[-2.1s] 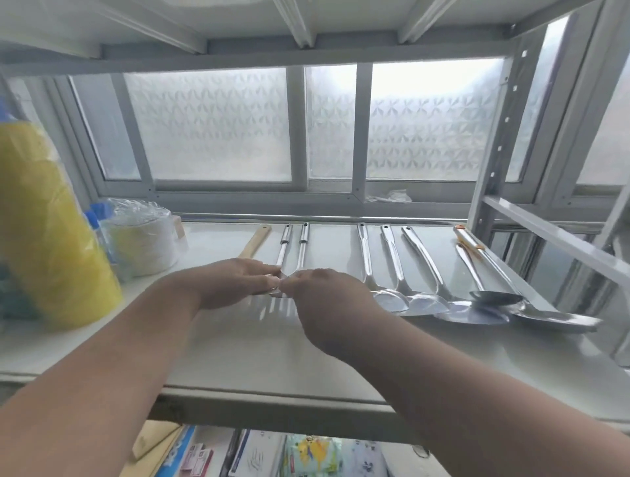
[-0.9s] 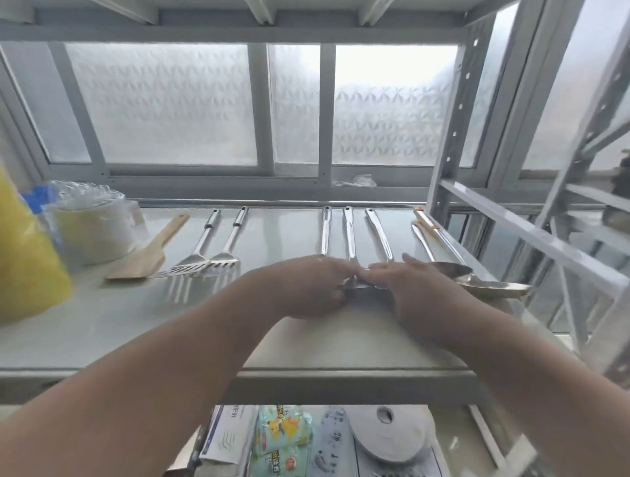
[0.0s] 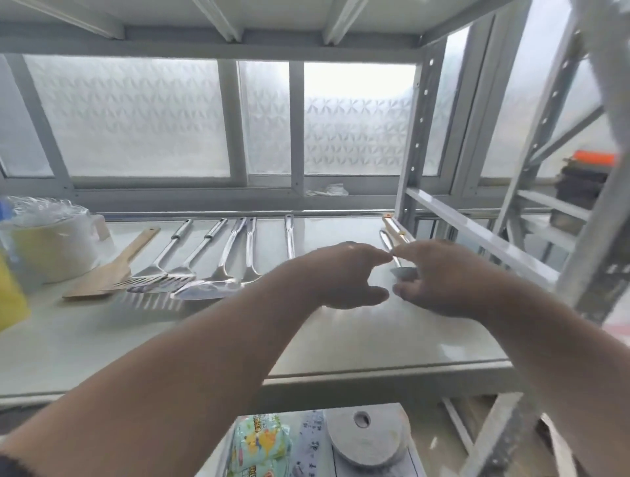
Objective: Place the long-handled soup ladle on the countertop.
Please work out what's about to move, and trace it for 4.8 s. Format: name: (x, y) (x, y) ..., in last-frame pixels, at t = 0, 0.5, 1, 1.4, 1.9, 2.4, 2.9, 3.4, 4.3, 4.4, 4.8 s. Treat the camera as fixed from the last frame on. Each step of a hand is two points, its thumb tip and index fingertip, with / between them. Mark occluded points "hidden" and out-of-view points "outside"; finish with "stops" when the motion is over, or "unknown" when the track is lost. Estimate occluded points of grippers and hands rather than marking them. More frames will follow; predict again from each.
long steel ladle with orange-trimmed handle: (402, 238) (402, 238) (430, 259) (381, 217) (350, 174) (422, 167) (430, 206) (431, 238) stops
small steel ladle: (396, 260) (338, 250) (335, 258) stops
left hand: (385, 289)/(389, 252) (341, 278)/(350, 272) (381, 270)/(378, 253) (336, 198)/(355, 165) (296, 196)/(281, 201) (411, 202)/(419, 217) (424, 232)/(428, 249) (427, 255)/(424, 251) (438, 257)/(435, 252) stops
right hand: (393, 285)/(389, 258) (359, 268)/(347, 276) (439, 294)/(425, 288) (428, 268)/(394, 261) (399, 244)/(390, 220) (398, 246)/(409, 236) (434, 276)/(438, 279) (442, 277)/(442, 283) (449, 280)/(450, 281) (449, 282)/(451, 282) (443, 280)/(452, 286)

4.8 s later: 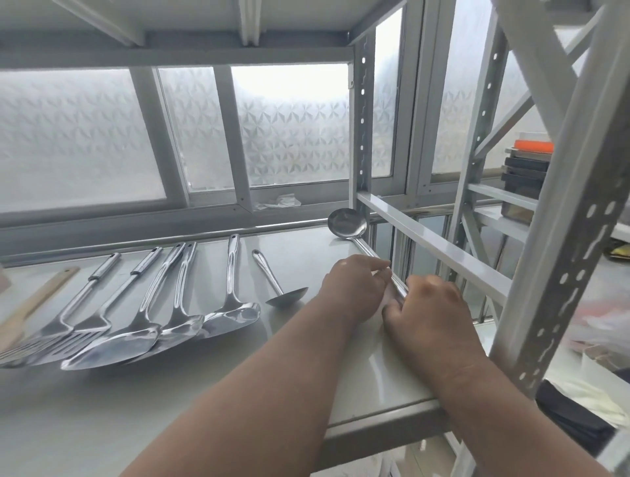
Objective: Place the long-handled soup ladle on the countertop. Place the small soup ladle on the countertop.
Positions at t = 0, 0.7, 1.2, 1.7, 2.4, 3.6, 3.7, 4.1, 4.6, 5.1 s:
small steel ladle: (276, 284) (267, 276) (305, 200) (295, 204) (338, 253) (344, 256) (344, 256) (326, 254) (317, 247) (315, 237)
left hand: (388, 268)/(388, 261) (290, 286)/(274, 304) (258, 176)/(264, 184) (312, 242)/(309, 246) (340, 263)/(332, 265) (355, 267)/(354, 257) (354, 267)/(355, 256) (335, 266)/(338, 256) (325, 257)/(324, 245) (328, 259)/(332, 247)
right hand: (395, 297)/(405, 302) (291, 293)/(292, 267) (328, 253)/(335, 232) (328, 256)/(317, 263) (357, 291)/(344, 284) (344, 303)/(344, 294) (343, 305)/(343, 295) (341, 310)/(334, 311) (331, 305)/(323, 287) (332, 288)/(321, 279)

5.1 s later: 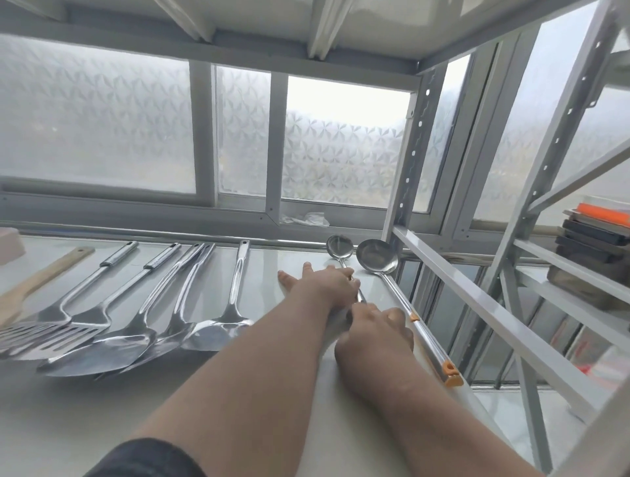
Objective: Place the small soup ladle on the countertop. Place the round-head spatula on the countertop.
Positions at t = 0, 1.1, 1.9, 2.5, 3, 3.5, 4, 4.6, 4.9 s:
small steel ladle: (348, 270) (349, 273) (348, 275) (333, 274) stops
round-head steel spatula: (233, 298) (233, 298) (233, 298) (233, 298) (251, 281) (282, 281) (298, 207) (298, 263) (299, 278)
left hand: (353, 293)/(357, 279) (357, 304)/(358, 279) (350, 283)/(352, 267) (239, 280)/(234, 290) (202, 306)/(210, 269) (187, 233)/(196, 236) (249, 264)/(232, 262) (320, 279)/(301, 303) (316, 295)/(298, 320)
right hand: (358, 333)/(345, 317) (360, 338)/(341, 319) (355, 329)/(341, 308) (258, 355)/(261, 302) (264, 306)/(245, 307) (342, 330)/(322, 280) (293, 282)/(341, 226) (295, 311)/(310, 333) (287, 318)/(306, 344)

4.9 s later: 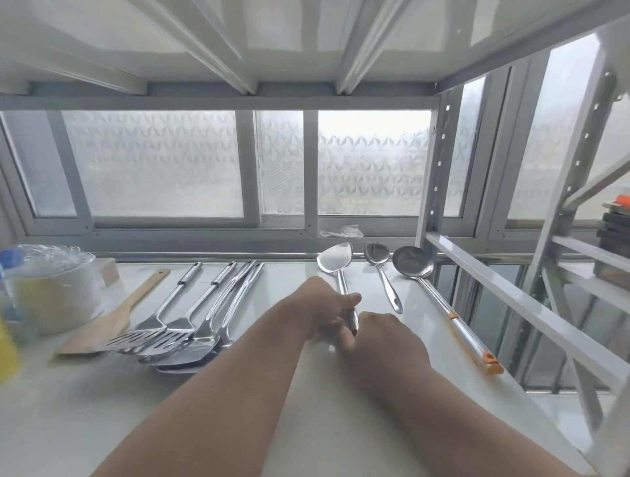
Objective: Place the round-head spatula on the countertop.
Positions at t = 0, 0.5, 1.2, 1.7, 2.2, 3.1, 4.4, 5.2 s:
left hand: (360, 299)/(346, 321) (347, 309)/(346, 301) (353, 309)/(350, 302) (349, 307)/(350, 301) (350, 306)/(351, 300) (352, 306)/(351, 299) (344, 300)/(349, 289) (273, 285)/(277, 274)
right hand: (339, 318)/(356, 340) (337, 342)/(348, 342) (340, 337)/(336, 317) (341, 334)/(335, 318) (342, 333)/(337, 314) (345, 334)/(336, 311) (348, 336)/(348, 340) (282, 327)/(282, 290)

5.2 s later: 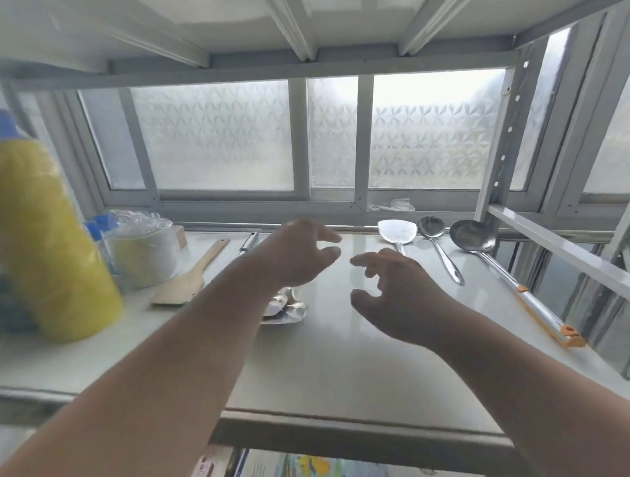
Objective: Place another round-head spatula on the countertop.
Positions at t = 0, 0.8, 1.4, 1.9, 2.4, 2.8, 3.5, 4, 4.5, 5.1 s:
round-head steel spatula: (276, 303) (329, 270) (335, 259) (338, 185) (370, 237) (352, 256) (348, 256) (352, 254) stops
left hand: (339, 250)/(341, 241) (274, 276)/(275, 271) (275, 255)/(275, 253) (354, 228)/(330, 227) (370, 246)/(359, 252) (347, 265)/(343, 265) (349, 262)/(349, 268) (352, 259)/(352, 272) (354, 258)/(353, 271) (353, 259)/(349, 277)
right hand: (352, 288)/(349, 255) (373, 298)/(342, 297) (420, 272)/(418, 222) (327, 262)/(340, 250) (354, 261)/(359, 279) (345, 282)/(352, 288) (346, 302)/(339, 304) (351, 302)/(340, 302) stops

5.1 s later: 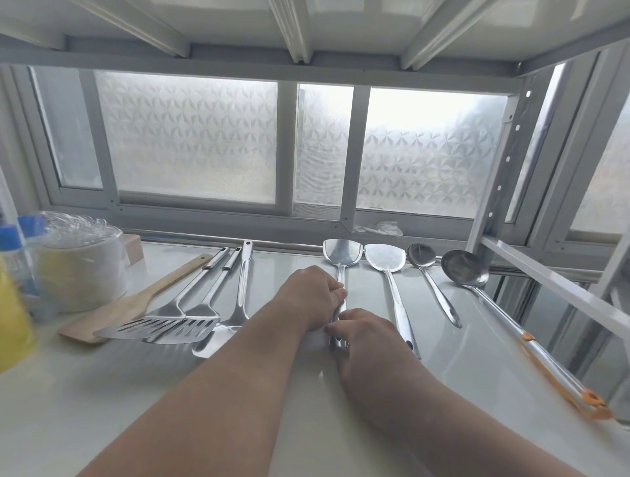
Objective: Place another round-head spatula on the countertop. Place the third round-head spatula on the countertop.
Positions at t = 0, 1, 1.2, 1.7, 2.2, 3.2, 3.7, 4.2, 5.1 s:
round-head steel spatula: (241, 299) (241, 299) (241, 299) (231, 324) (240, 212) (271, 235) (281, 289) (278, 289) (282, 293)
left hand: (338, 289)/(333, 310) (336, 283)/(326, 302) (331, 277)/(325, 294) (242, 379)/(215, 372) (202, 201)/(213, 237) (285, 237)/(288, 246) (293, 282)/(286, 291) (284, 285)/(284, 295) (286, 280)/(292, 277)
right hand: (338, 342)/(321, 338) (334, 344)/(320, 323) (337, 339)/(327, 319) (303, 362)/(291, 327) (327, 295)/(337, 226) (273, 317)/(285, 274) (252, 344)/(266, 320) (256, 353)/(267, 348) (272, 343)/(267, 348)

